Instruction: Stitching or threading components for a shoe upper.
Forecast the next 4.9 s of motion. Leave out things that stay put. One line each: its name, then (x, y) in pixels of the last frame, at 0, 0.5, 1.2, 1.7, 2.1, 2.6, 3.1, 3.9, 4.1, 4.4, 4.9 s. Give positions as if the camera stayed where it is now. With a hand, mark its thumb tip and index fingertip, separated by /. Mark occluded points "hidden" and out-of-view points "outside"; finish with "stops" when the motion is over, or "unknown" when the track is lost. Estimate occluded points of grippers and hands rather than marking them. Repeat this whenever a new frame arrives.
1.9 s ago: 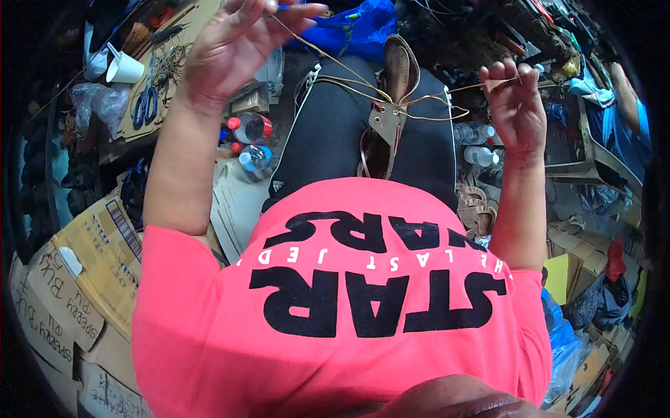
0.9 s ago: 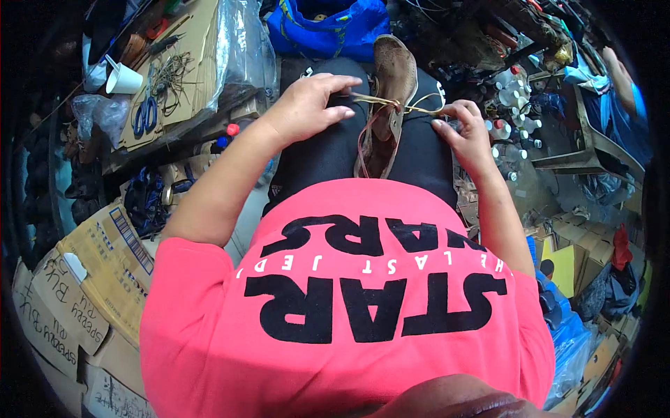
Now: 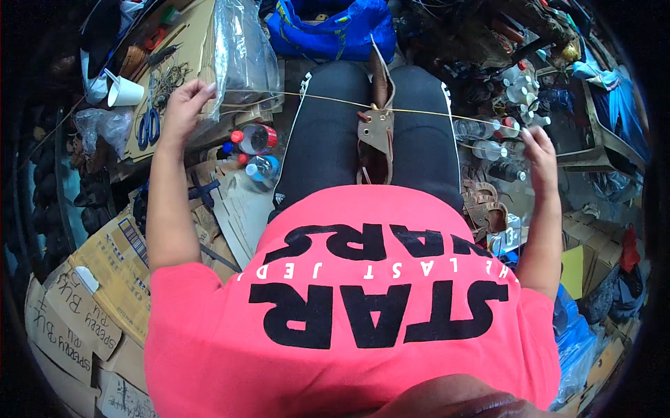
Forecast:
brown leather shoe upper: (378, 118) (387, 120) (388, 118) (389, 117) (388, 116) (387, 117) (383, 114) (384, 112) (385, 113) (389, 115) (413, 124)
tan stitching thread with needles: (403, 111) (419, 118) (412, 113) (406, 114) (401, 110) (407, 112) (406, 116) (404, 105) (409, 106) (415, 111) (415, 111)
left hand: (215, 85)/(216, 94) (396, 107)/(405, 88) (395, 107)/(392, 102) (396, 107)/(398, 106) (390, 109)/(404, 109) (392, 97)/(394, 90) (368, 95)/(379, 64) (282, 43)/(277, 75) (266, 59)/(274, 85) (392, 156)/(373, 100) (395, 176)/(401, 121)
right hand: (524, 131)/(523, 138) (471, 115)/(468, 107) (424, 112)/(419, 105) (418, 119)/(414, 111) (420, 121)/(411, 115) (413, 102)/(406, 103) (426, 109)/(421, 104) (493, 90)/(491, 119) (491, 106)/(477, 114) (453, 100)/(452, 63) (428, 119)/(433, 110)

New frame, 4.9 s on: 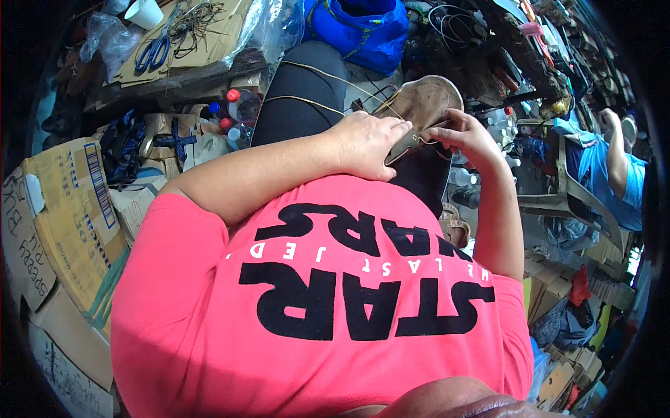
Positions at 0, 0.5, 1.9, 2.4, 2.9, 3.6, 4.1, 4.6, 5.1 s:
brown leather shoe upper: (417, 127) (412, 121) (404, 121) stops
tan stitching thread with needles: (361, 89) (418, 119) (420, 120) (419, 117) (419, 118) (414, 116) (392, 98) (410, 114) (411, 115)
left hand: (387, 169)/(405, 123) (400, 123)/(394, 101) (412, 105)/(423, 104) (412, 107)/(422, 107) (408, 111)/(423, 109) (405, 87)/(416, 64) (347, 79)/(380, 78) (382, 99)/(397, 101) (381, 98)/(396, 100)
right hand: (429, 127)/(433, 123) (422, 105)/(430, 107) (442, 133)/(434, 121) (437, 128)/(430, 117) (438, 124)/(427, 114) (424, 121)/(422, 112) (425, 137)/(416, 116) (434, 126)/(420, 114) (434, 128)/(419, 115)

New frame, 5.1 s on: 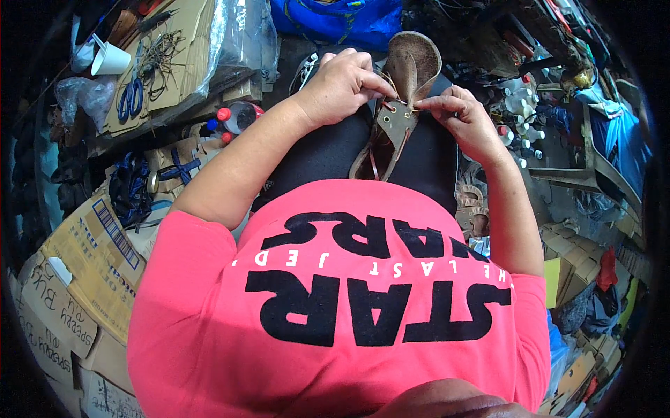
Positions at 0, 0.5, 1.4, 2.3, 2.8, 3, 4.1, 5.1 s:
tan stitching thread with needles: (410, 107) (408, 106) (408, 105) (424, 103) (429, 106) (433, 103) (425, 104) (416, 104)
left hand: (373, 93)/(391, 93) (377, 95)/(393, 96) (395, 102)/(396, 96) (380, 98)/(386, 96) (278, 80)/(288, 79) (231, 43)/(234, 47) (362, 98)/(383, 79) (402, 97)/(405, 83)
right hand: (439, 117)/(420, 105) (438, 117)/(419, 104) (414, 110)/(415, 105) (451, 102)/(453, 96) (482, 126)/(478, 121) (524, 108)/(518, 105) (439, 127)/(446, 118) (432, 108)/(430, 99)

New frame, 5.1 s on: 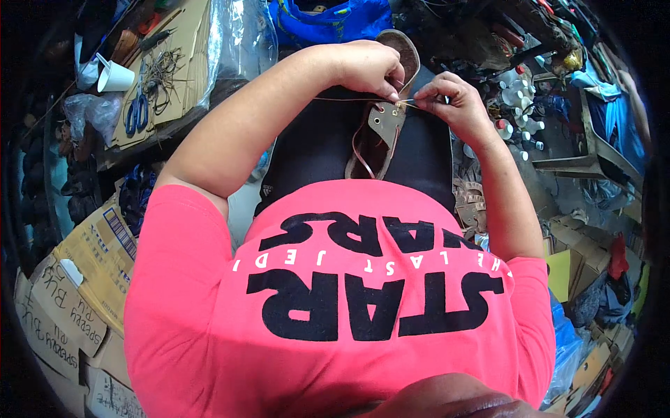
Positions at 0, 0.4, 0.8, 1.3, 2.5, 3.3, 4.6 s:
brown leather shoe upper: (388, 113) (388, 114) (388, 114) (383, 113) (385, 109) (404, 103) (395, 121)
tan stitching thread with needles: (406, 102) (402, 104) (400, 105) (351, 96) (411, 105) (343, 84) (413, 114)
left hand: (392, 97)/(395, 83) (393, 103)/(395, 96) (390, 103)/(400, 100) (389, 88)/(404, 80) (288, 27)/(284, 57) (390, 164)/(393, 100) (418, 99)/(419, 73)
right hand: (422, 105)/(420, 96) (418, 108)/(414, 99) (420, 117)/(413, 107) (413, 105)/(407, 103) (490, 87)/(485, 113) (423, 84)/(440, 57) (418, 125)/(430, 126)

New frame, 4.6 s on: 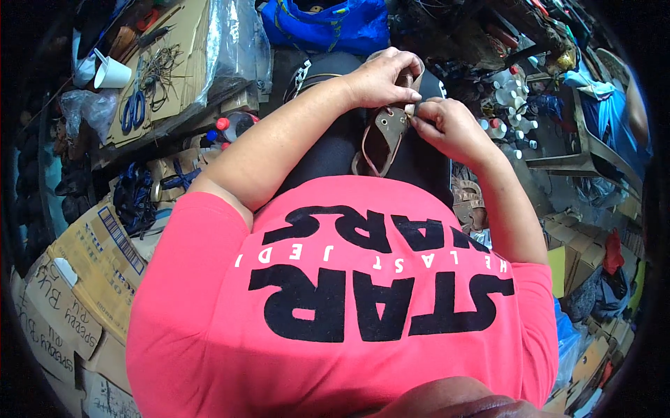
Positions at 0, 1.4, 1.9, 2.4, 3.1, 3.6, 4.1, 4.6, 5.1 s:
brown leather shoe upper: (392, 119) (388, 113) (390, 113) (384, 107) (379, 110) (377, 112) (384, 112) (391, 111) (390, 109)
tan stitching thread with needles: (410, 112) (404, 112) (407, 110) (416, 111) (328, 77) (368, 98) (379, 96) (394, 99) (400, 102)
left hand: (414, 98)/(416, 73) (402, 95)/(407, 94) (400, 102)/(412, 96) (362, 87)/(379, 58) (248, 56)/(249, 54) (322, 100)/(348, 87) (347, 93)/(353, 89) (353, 96)/(367, 91) (364, 96)/(380, 95)
right hand: (415, 123)/(427, 124) (419, 123)/(414, 111) (424, 115)/(414, 107) (406, 92)/(414, 67) (390, 92)/(406, 71) (401, 112)/(400, 104) (423, 112)/(407, 102) (430, 116)/(414, 103) (428, 110)/(411, 101)

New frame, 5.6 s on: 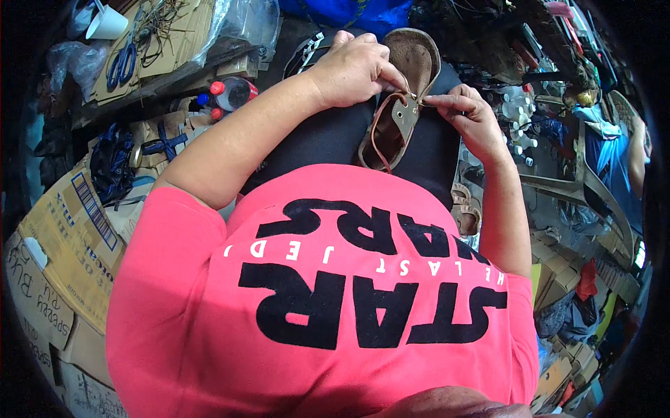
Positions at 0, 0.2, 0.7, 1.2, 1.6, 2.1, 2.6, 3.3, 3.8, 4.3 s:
brown leather shoe upper: (405, 102) (404, 103) (403, 103) (401, 103) (400, 102) (399, 102) (400, 102) (397, 102) (393, 98) (390, 98)
tan stitching thread with needles: (416, 97) (416, 98) (415, 97) (413, 97) (400, 75) (413, 97) (411, 95) (429, 110) (414, 95) (401, 90)
left hand: (387, 86)/(400, 88) (394, 85)/(403, 87) (385, 83)/(403, 88) (384, 84)/(399, 87) (375, 93)/(394, 93) (378, 84)/(398, 87) (402, 89)/(404, 85) (393, 90)/(399, 87) (384, 87)/(389, 84) (371, 81)/(375, 80)
right hand: (447, 116)/(428, 100) (443, 112)/(427, 98) (444, 115)/(426, 97) (434, 112)/(422, 95) (437, 116)/(422, 96) (429, 110)/(422, 94) (420, 101)/(423, 93) (454, 131)/(455, 131) (434, 104)/(438, 101) (430, 102)/(426, 97)

